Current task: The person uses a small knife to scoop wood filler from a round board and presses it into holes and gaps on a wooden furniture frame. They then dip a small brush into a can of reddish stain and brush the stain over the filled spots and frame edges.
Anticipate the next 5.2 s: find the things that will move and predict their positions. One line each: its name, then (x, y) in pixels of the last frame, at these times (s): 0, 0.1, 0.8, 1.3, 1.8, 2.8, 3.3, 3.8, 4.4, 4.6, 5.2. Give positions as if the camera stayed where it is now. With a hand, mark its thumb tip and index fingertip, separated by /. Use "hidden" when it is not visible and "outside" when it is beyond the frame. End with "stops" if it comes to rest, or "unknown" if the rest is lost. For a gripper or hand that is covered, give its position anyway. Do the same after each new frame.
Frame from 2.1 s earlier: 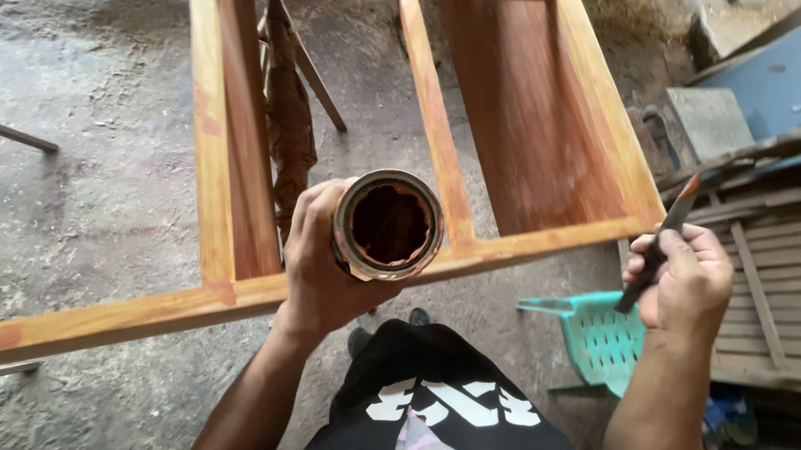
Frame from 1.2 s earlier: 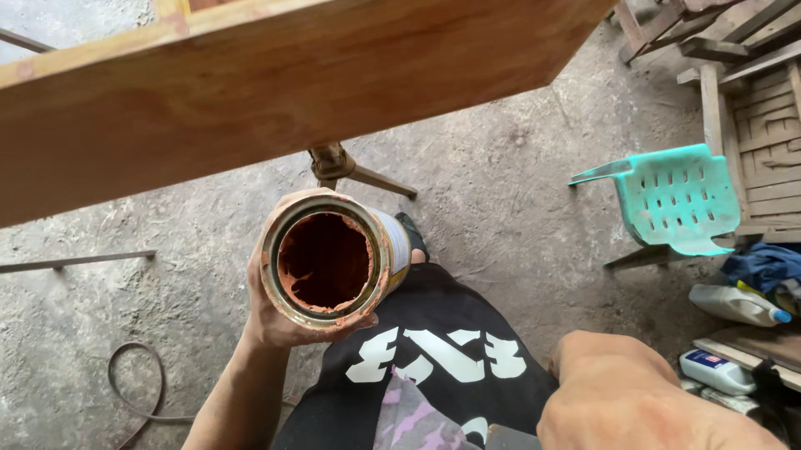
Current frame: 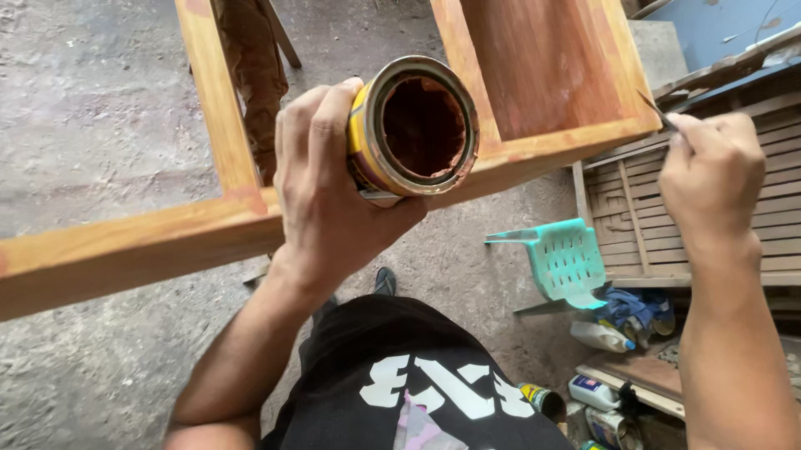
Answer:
yellow can of wood filler: (411, 129) (415, 110) (415, 121) (413, 121) (416, 120) (370, 380) (285, 424) outside outside outside outside
small metal knife: (668, 122) (657, 87) (674, 33) (674, 15) (644, 139) (500, 313) (424, 404) (304, 310) (276, 227) (281, 224) (269, 224)
left hand: (429, 180)/(353, 92) (434, 154)/(364, 66) (446, 155)/(356, 73) (450, 157)/(358, 71) (434, 165)/(365, 72) (368, 407)/(347, 357) (307, 437)/(254, 400) (33, 203)/outside (32, 196)/outside (36, 199)/outside (36, 198)/outside
right hand: (685, 144)/(675, 124) (676, 109)/(665, 93) (643, 46)/(647, 52) (638, 26)/(645, 25) (665, 157)/(657, 145) (414, 389)/(402, 377) (436, 402)/(433, 400) (298, 323)/(304, 313) (268, 232)/(279, 218) (275, 225)/(289, 218) (261, 234)/(274, 218)

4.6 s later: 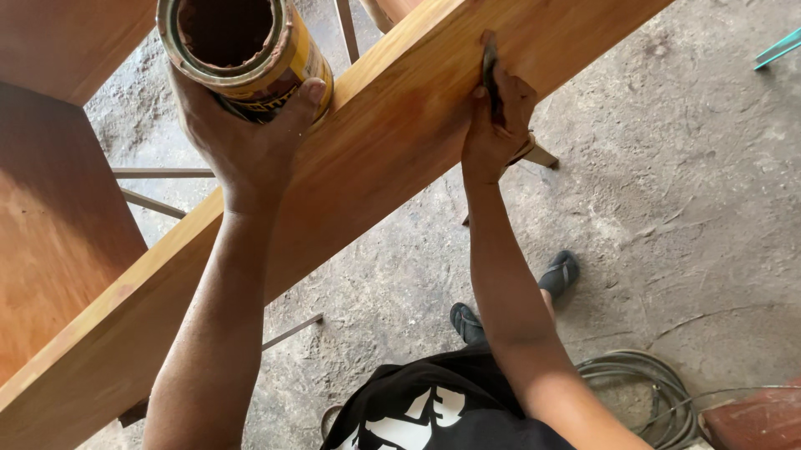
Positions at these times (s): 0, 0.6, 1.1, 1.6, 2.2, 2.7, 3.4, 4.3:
yellow can of wood filler: (248, 58) (258, 57) (260, 63) (270, 78) (277, 95) (276, 97) (278, 77) (272, 55)
small metal knife: (492, 82) (482, 83) (479, 78) (489, 134) (463, 159) (467, 163) (486, 99) (461, 70)
left hand: (318, 86)/(216, 40) (318, 83)/(229, 30) (320, 85)/(231, 34) (312, 98)/(242, 48) (301, 105)/(241, 72) (298, 106)/(240, 73) (329, 80)/(246, 29) (331, 79)/(245, 28)
right hand: (486, 90)/(499, 67) (477, 101)/(485, 72) (475, 99)/(483, 72) (481, 141)/(487, 121) (462, 161)/(471, 139) (469, 156)/(478, 133) (478, 116)/(484, 91) (463, 74)/(463, 36)

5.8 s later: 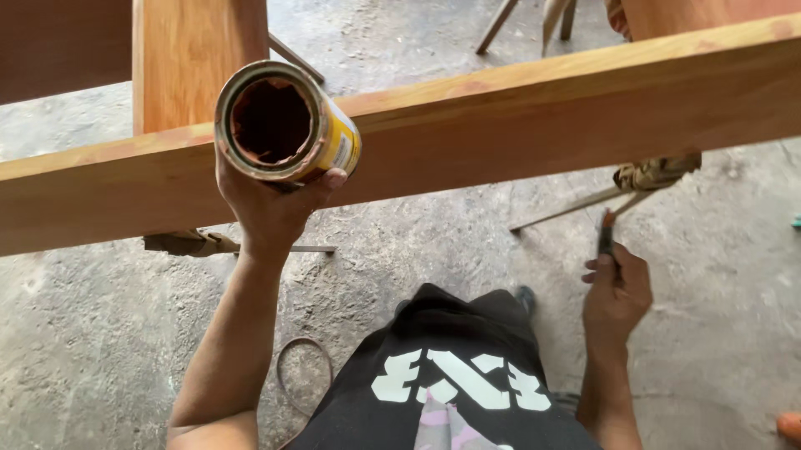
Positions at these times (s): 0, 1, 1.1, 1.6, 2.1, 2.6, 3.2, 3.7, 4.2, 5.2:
yellow can of wood filler: (288, 125) (325, 40) (327, 37) (347, 69) (355, 73) (356, 73) (355, 71) (337, 49) (337, 80) (311, 67)
small metal knife: (606, 244) (523, 79) (515, 97) (553, 128) (529, 119) (533, 118) (510, 129) (487, 160) (474, 189) (535, 237)
left hand: (342, 174)/(268, 113) (373, 81)/(303, 23) (374, 93)/(304, 27) (381, 118)/(308, 28) (383, 126)/(308, 31) (383, 128)/(306, 30) (381, 121)/(309, 33) (364, 111)/(311, 44) (374, 134)/(313, 53) (347, 120)/(294, 47)
right hand: (604, 259)/(607, 248) (523, 96)/(534, 62) (511, 122)/(518, 91) (568, 148)/(558, 125) (539, 134)/(530, 109) (540, 131)/(530, 105) (514, 121)/(507, 111) (492, 161)/(487, 148) (472, 186)/(470, 170) (535, 244)/(535, 238)

